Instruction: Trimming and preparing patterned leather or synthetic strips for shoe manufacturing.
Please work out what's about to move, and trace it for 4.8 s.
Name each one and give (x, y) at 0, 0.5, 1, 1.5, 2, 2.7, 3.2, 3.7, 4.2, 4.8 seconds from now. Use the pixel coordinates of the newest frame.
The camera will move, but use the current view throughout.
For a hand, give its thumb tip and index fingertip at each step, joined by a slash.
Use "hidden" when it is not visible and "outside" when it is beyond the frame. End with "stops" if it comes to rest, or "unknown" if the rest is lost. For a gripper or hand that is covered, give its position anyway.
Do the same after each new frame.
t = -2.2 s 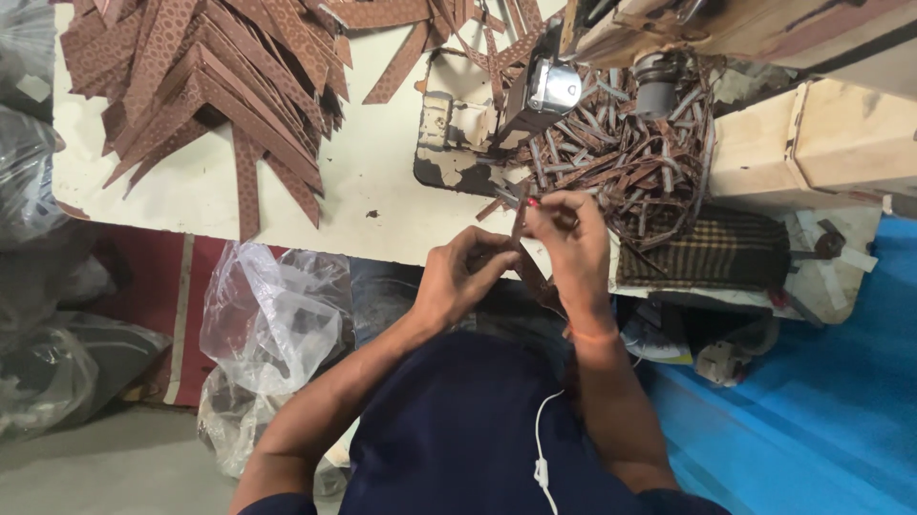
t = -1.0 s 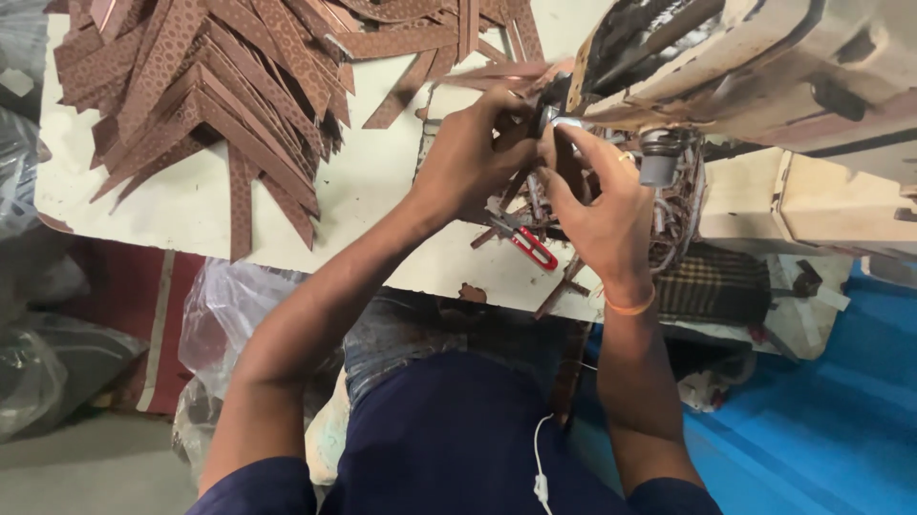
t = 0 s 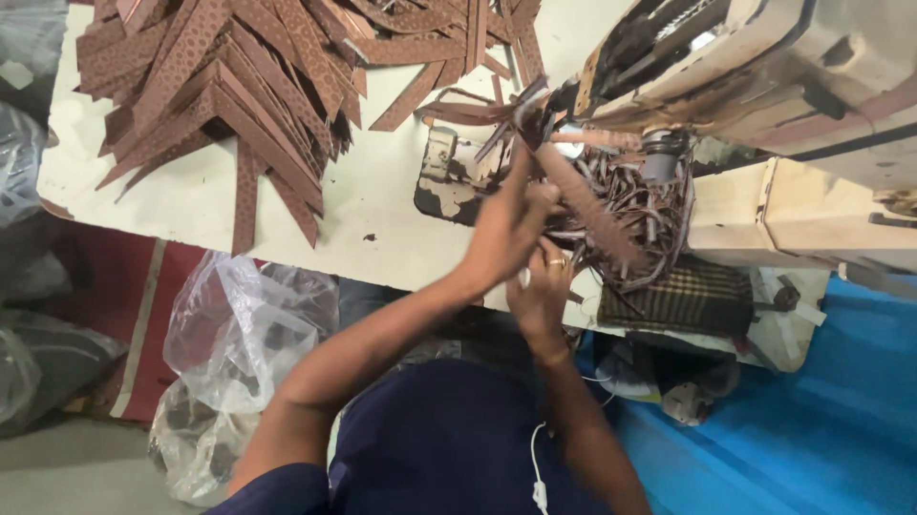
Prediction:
red thread snips: (527, 265) (523, 260) (498, 241) (480, 216) (493, 220) (497, 229) stops
V-shaped patterned brown strap: (552, 160) (544, 156) (544, 156) (544, 156) (544, 156) (552, 147) (527, 110) (532, 79) (467, 61) hidden
thin brown trim strip: (494, 140) (490, 131) (474, 162) (478, 156) (452, 161) hidden hidden hidden hidden hidden
left hand: (539, 186)/(526, 133) (477, 133)/(471, 125) (446, 204)/(442, 194) (445, 211)/(441, 203) (427, 197)/(415, 196) (526, 163)/(534, 153) (529, 164)/(525, 125) (533, 96)/(544, 114) (486, 100)/(493, 121) (506, 263)/(512, 231)
right hand: (515, 259)/(527, 244) (530, 244)/(519, 251) (500, 207)/(478, 219) (503, 203)/(483, 229) (511, 201)/(476, 221) (560, 207)/(569, 170) (566, 188)/(567, 133) (700, 216)/(708, 215) (599, 238)/(608, 227) (567, 266)/(570, 258)

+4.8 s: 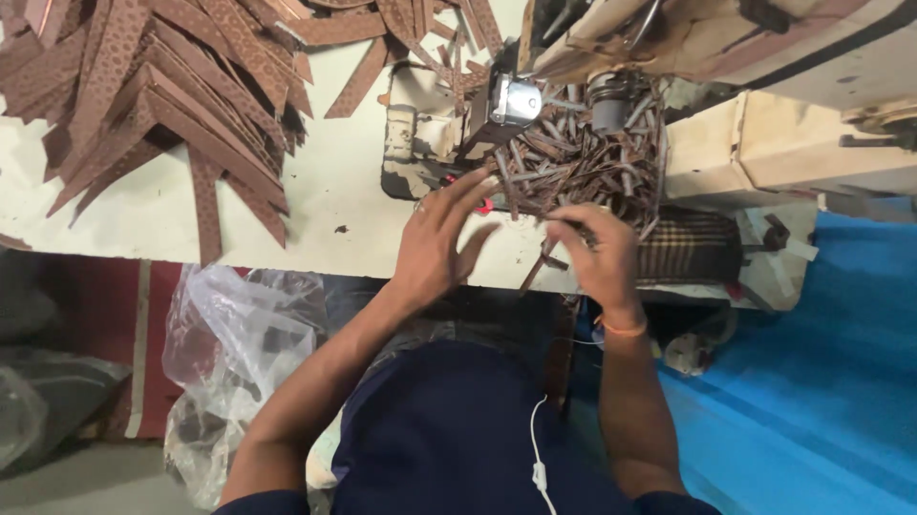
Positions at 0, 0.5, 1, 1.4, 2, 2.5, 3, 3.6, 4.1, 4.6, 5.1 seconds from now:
red thread snips: (470, 196) (470, 196) (476, 207) (480, 251) (481, 250) (524, 213) (508, 206) stops
V-shaped patterned brown strap: hidden hidden hidden hidden hidden hidden hidden hidden hidden (163, 22) (281, 146)
thin brown trim strip: (542, 216) (444, 235) (440, 234) (442, 236) (441, 235) (448, 235) (433, 246) (432, 250) (471, 242) (485, 225) (482, 226)
left hand: (492, 224)/(494, 190) (417, 246)/(414, 243) (410, 262)/(430, 238) (408, 261)/(419, 239) (407, 262)/(418, 240) (404, 260)/(419, 235) (412, 258)/(413, 247) (404, 258)/(411, 266) (194, 40)/(162, 11) (191, 13)/(162, 3) (261, 155)/(256, 141)
right hand: (556, 222)/(559, 213) (479, 224)/(483, 217) (478, 218)/(485, 212) (482, 256)/(493, 254) (482, 260)/(492, 260) (522, 226)/(535, 217) (455, 241)/(453, 236) (482, 259)/(471, 237) (469, 245)/(463, 243) (494, 234)/(483, 229) (488, 243)/(481, 235)

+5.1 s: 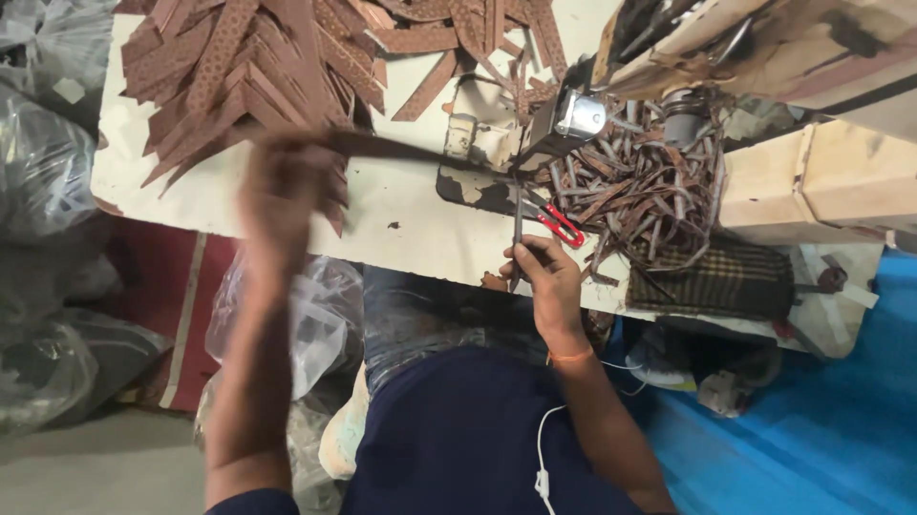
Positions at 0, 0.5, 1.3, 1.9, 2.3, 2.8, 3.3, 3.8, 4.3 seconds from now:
V-shaped patterned brown strap: (337, 143) (525, 252) (538, 283) (535, 283) (541, 286) (539, 285) (554, 183) (559, 117) (560, 101)
thin brown trim strip: (517, 233) (512, 214) (533, 249) (533, 249) (537, 249) (534, 250) (552, 166) (521, 166) (547, 147)
left hand: (317, 150)/(314, 137) (503, 240)/(509, 231) (524, 279)/(525, 258) (522, 283)/(515, 269) (525, 282)/(514, 272) (525, 278)/(515, 268) (552, 187)/(535, 157) (541, 115)/(534, 98) (548, 113)/(534, 85)
right hand: (522, 251)/(516, 242) (515, 257)/(511, 238) (534, 259)/(532, 250) (533, 254)/(551, 240) (540, 239)/(566, 228) (540, 236)/(556, 224) (554, 213)/(568, 164) (549, 145)/(571, 98) (559, 138)/(576, 89)

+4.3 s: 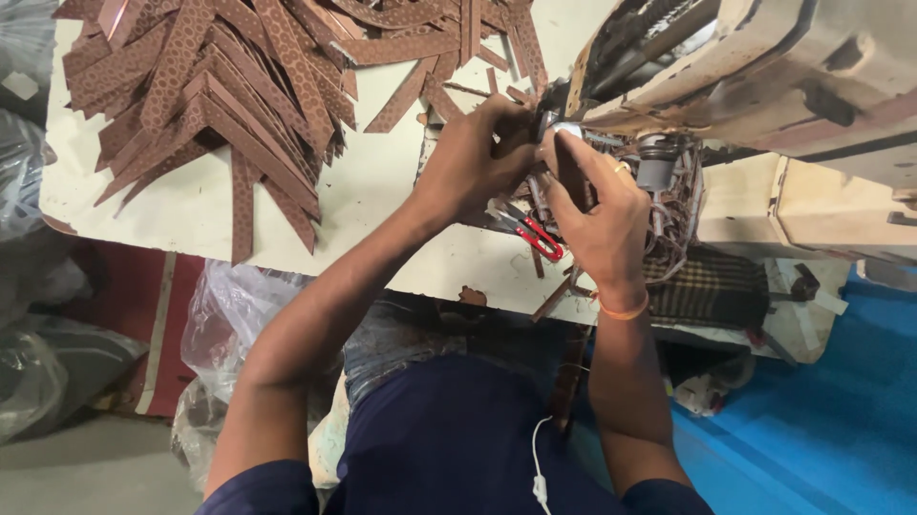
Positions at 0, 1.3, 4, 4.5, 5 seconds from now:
red thread snips: (533, 233) (548, 256) (493, 248) stops
V-shaped patterned brown strap: (549, 140) (541, 166) (510, 40) hidden hidden
thin brown trim strip: (536, 186) (479, 156) hidden hidden hidden
thin brown trim strip: (537, 260) (537, 260) (537, 260) (529, 258) (473, 283)
left hand: (536, 151)/(522, 120) (458, 176)/(442, 139) (516, 55)/(521, 74) (478, 226)/(487, 222) (457, 286)/(461, 278)
right hand: (548, 179)/(565, 133) (559, 249)/(553, 244) unknown

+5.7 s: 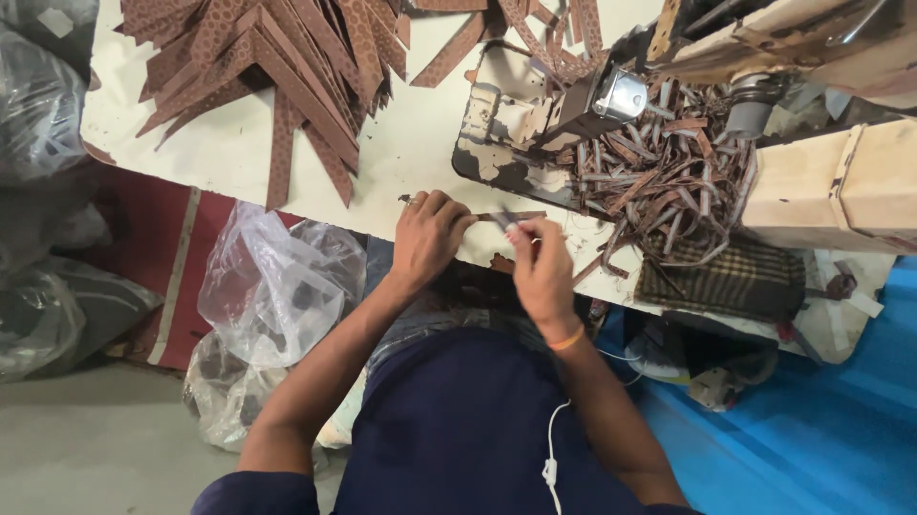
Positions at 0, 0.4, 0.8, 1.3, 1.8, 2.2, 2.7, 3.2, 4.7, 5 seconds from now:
red thread snips: (512, 229) (507, 235) (523, 238) (529, 239) (535, 231) (518, 240) (562, 214) stops
thin brown trim strip: (497, 216) (504, 217) (500, 209) (499, 209) (491, 212) (494, 214) (455, 198) (477, 197) (487, 211) (475, 198)
left hand: (470, 219)/(465, 215) (466, 231)/(468, 218) (466, 230)/(469, 218) (467, 228)/(467, 217) (465, 229)/(466, 219) (465, 225)/(466, 217) (447, 224)/(439, 223) (450, 172)/(451, 169) (428, 180)/(436, 179) (471, 239)/(475, 225)
right hand: (520, 230)/(530, 226) (501, 237)/(511, 238) (517, 234)/(526, 238) (520, 234)/(529, 240) (515, 231)/(525, 237) (523, 232)/(534, 238) (535, 212)/(550, 203) (497, 202)/(489, 197) (497, 228)/(510, 206) (508, 214)/(499, 210)

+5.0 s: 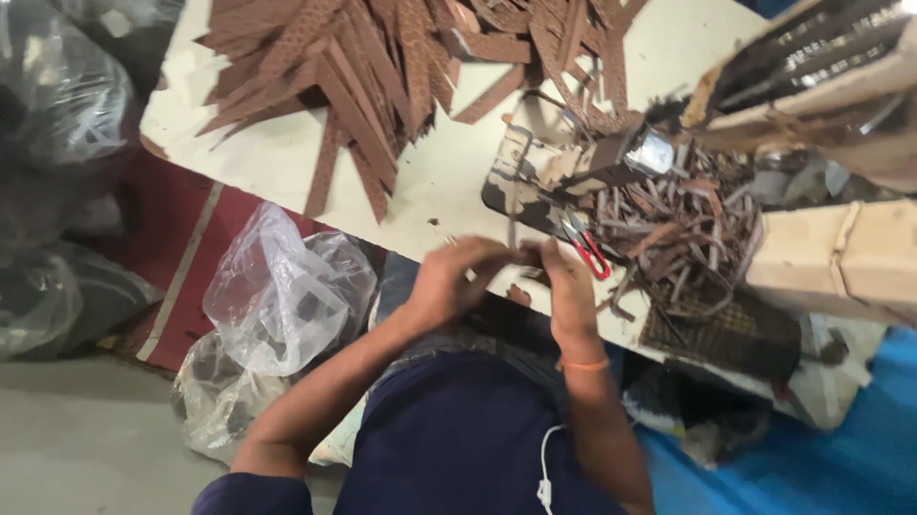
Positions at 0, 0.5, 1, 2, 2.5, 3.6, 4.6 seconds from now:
V-shaped patterned brown strap: hidden outside (335, 33) (571, 291) (576, 314) (576, 320) (644, 183)
thin brown trim strip: (513, 229) (552, 245) (554, 260) (562, 246) (580, 269) (579, 282) (604, 211)
left hand: (506, 266)/(512, 254) outside (347, 44)/(342, 39) (555, 265)/(555, 258) (556, 289)/(562, 283) (565, 312)/(552, 298) (630, 178)/(616, 148)
right hand: (541, 248)/(532, 244) (547, 257)/(539, 246) (554, 266)/(555, 253) (563, 284)/(550, 271) (586, 286)/(586, 278) (586, 276)/(609, 267) (635, 206)/(659, 168)

